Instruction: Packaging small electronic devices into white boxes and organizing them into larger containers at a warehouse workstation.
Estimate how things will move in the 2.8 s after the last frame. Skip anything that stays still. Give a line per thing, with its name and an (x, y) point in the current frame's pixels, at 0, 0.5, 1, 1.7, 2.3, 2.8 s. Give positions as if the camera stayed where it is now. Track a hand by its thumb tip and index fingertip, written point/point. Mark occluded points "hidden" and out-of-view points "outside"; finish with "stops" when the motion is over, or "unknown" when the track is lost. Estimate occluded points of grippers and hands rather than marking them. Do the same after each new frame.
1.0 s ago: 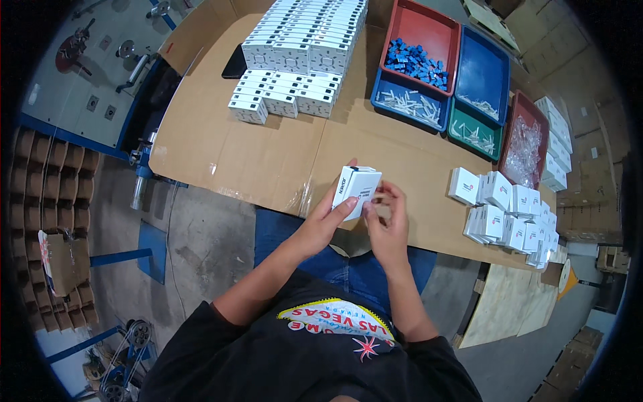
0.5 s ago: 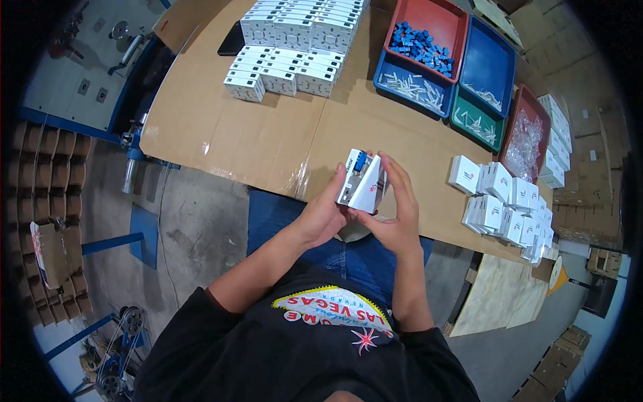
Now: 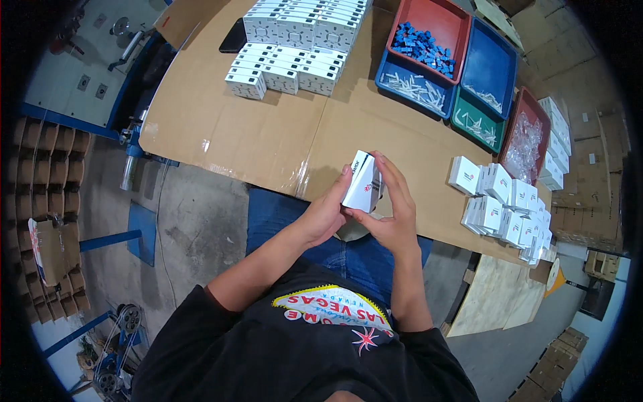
small white electronic device with logo cover: (363, 182) (364, 182) (364, 178) (346, 173) (329, 185) (333, 195)
left hand: (343, 166)/(369, 170) (349, 165)/(371, 172) (362, 195)/(364, 176) (336, 192)/(341, 171) (317, 207)/(332, 173) (321, 220)/(333, 182)

